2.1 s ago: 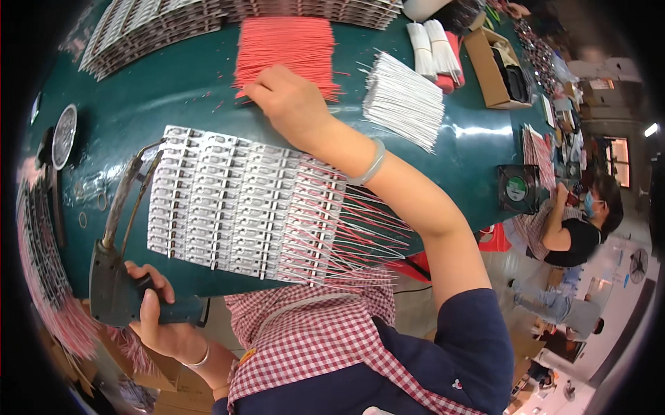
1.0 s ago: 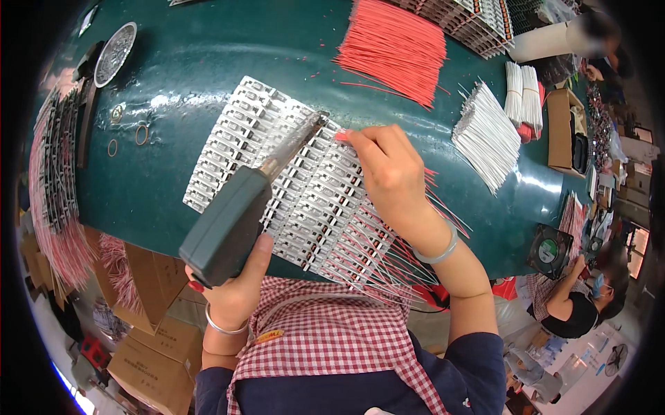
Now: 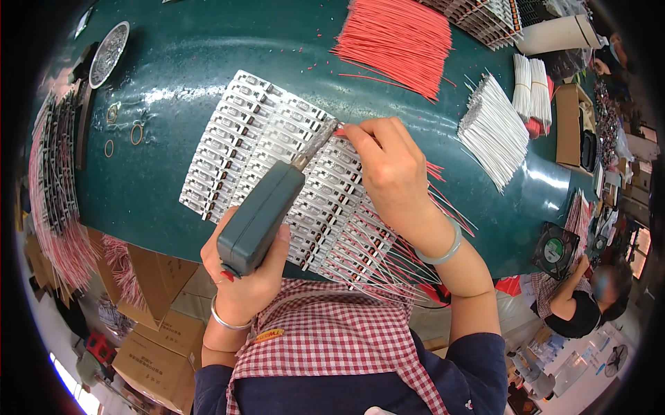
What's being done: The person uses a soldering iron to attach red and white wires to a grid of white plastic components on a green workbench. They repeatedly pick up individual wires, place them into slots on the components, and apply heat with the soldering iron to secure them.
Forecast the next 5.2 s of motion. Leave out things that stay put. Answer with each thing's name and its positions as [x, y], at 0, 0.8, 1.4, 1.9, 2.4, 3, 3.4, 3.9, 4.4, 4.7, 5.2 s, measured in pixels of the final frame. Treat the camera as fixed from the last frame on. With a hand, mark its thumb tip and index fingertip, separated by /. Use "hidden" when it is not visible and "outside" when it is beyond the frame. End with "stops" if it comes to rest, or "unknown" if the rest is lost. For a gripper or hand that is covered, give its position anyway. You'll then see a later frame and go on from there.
dark green soldering gun: [265, 210] [257, 211] [241, 213] [206, 221] [255, 225] [253, 225] [241, 232] [253, 235] [260, 234] [239, 247] [242, 248]
small bunch of red wires: [396, 154] [395, 152] [393, 152] [397, 147] [388, 159] [388, 159] [389, 157] [382, 171] [381, 171] [381, 171] [379, 180]
left hand: [280, 229]/[270, 216] [281, 235]/[265, 215] [271, 237]/[251, 212] [234, 251]/[222, 211] [278, 249]/[266, 229] [279, 249]/[265, 232] [270, 255]/[249, 228] [275, 254]/[262, 235] [277, 255]/[267, 236] [269, 266]/[253, 243] [267, 264]/[254, 247]
right hand: [360, 149]/[353, 128] [362, 148]/[354, 129] [359, 147]/[353, 128] [360, 153]/[355, 131] [354, 159]/[346, 137] [353, 159]/[348, 138] [353, 160]/[349, 138] [347, 169]/[342, 149] [348, 170]/[341, 148] [348, 168]/[341, 148] [345, 179]/[338, 159]

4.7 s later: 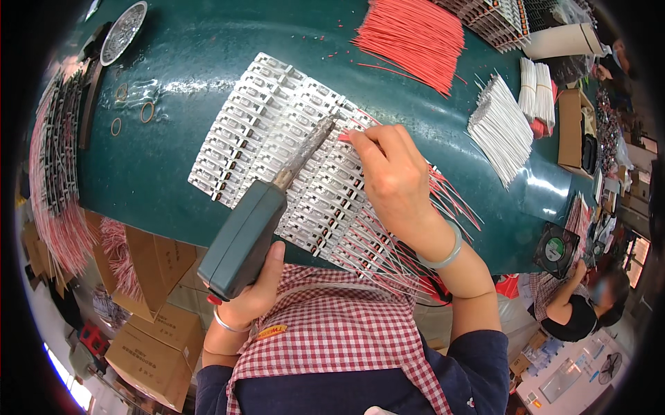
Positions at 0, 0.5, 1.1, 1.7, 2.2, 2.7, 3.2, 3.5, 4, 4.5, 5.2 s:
dark green soldering gun: [248, 229] [251, 231] [266, 227] [267, 227] [250, 237] [259, 236] [265, 235] [258, 239] [264, 235] [250, 245] [257, 246]
small bunch of red wires: [396, 159] [393, 167] [391, 168] [391, 168] [391, 168] [385, 176] [386, 176] [386, 176] [386, 176] [386, 176] [381, 186]
left hand: [278, 251]/[263, 226] [277, 249]/[263, 231] [282, 248]/[274, 231] [281, 248]/[273, 231] [277, 257]/[263, 238] [277, 257]/[267, 238] [278, 256]/[268, 236] [275, 257]/[266, 241] [279, 256]/[270, 238] [275, 259]/[263, 242] [273, 265]/[265, 249]
right hand: [363, 155]/[357, 134] [360, 165]/[355, 144] [359, 164]/[352, 142] [359, 164]/[353, 145] [357, 163]/[354, 146] [352, 175]/[346, 154] [351, 173]/[345, 152] [352, 172]/[346, 153] [351, 172]/[347, 153] [352, 172]/[346, 152] [348, 181]/[340, 161]

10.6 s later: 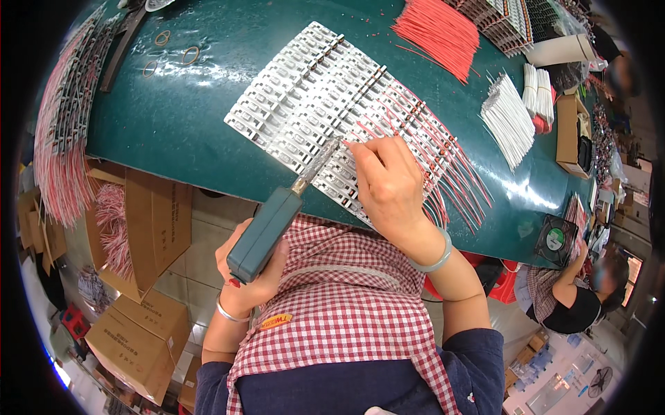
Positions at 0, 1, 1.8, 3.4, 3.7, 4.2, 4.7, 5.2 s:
dark green soldering gun: [268, 226] [258, 233] [260, 233] [248, 229] stops
left hand: [280, 247]/[274, 229] [277, 248]/[269, 233] [276, 252]/[269, 237] [271, 245]/[261, 232] stops
right hand: [363, 161]/[357, 147] [360, 163]/[355, 151] [355, 164]/[350, 154] [394, 132]/[402, 129] [394, 126]/[402, 126] [487, 121]/[493, 121] [375, 126]/[377, 120] [375, 123]/[384, 123]

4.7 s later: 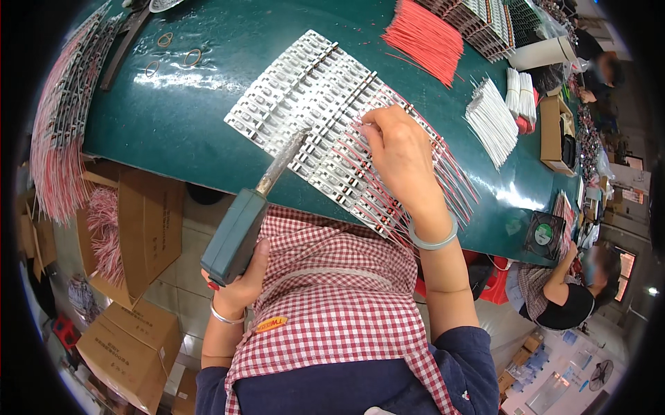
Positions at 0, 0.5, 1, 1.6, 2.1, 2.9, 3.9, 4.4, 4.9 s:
dark green soldering gun: [238, 229] [242, 226] [239, 228] [253, 235] [261, 233] [259, 235] [241, 241] [238, 244] [253, 240]
left hand: [263, 244]/[254, 233] [266, 241]/[256, 228] [263, 248]/[247, 221] [271, 252]/[263, 239] [272, 252]/[265, 238] [270, 252]/[264, 238] [266, 258]/[255, 241] [262, 259]/[251, 245] [269, 256]/[262, 243]
right hand: [367, 129]/[368, 123] [366, 126]/[375, 127] [355, 160]/[354, 154] [343, 173]/[340, 163] [343, 174]/[340, 163] [343, 172]/[340, 162] [360, 176]/[353, 167] [364, 181]/[364, 174] [333, 172]/[335, 167]

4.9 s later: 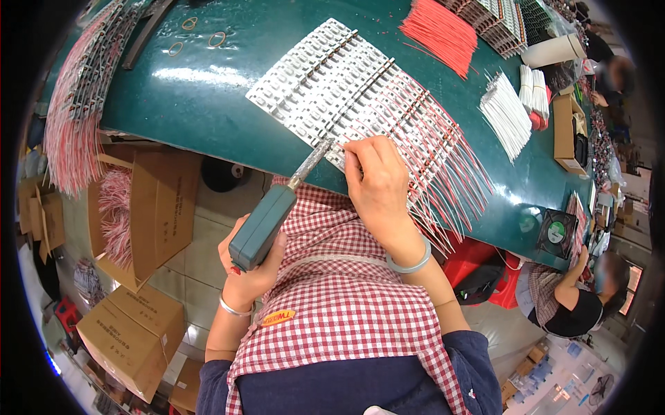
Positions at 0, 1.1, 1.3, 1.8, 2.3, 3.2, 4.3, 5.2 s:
dark green soldering gun: [266, 220] [242, 216] [246, 215] [242, 225] [256, 232] [245, 240] [214, 212] [197, 110]
single red wire: [423, 51] [423, 51] [421, 52] [424, 83] [376, 180] [374, 184] hidden hidden
left hand: [281, 237]/[275, 223] [263, 232]/[253, 209] [263, 233]/[254, 211] [264, 240]/[251, 217] [275, 248]/[266, 233] [270, 251]/[260, 235] [252, 226]/[222, 198] [231, 132]/[230, 115]
right hand: [350, 154]/[353, 149] [435, 82]/[437, 79] [415, 51]/[418, 49] [400, 74]/[401, 70] [345, 161]/[351, 158] [344, 160]/[349, 158] [529, 382]/[525, 370] [410, 190]/[412, 175]

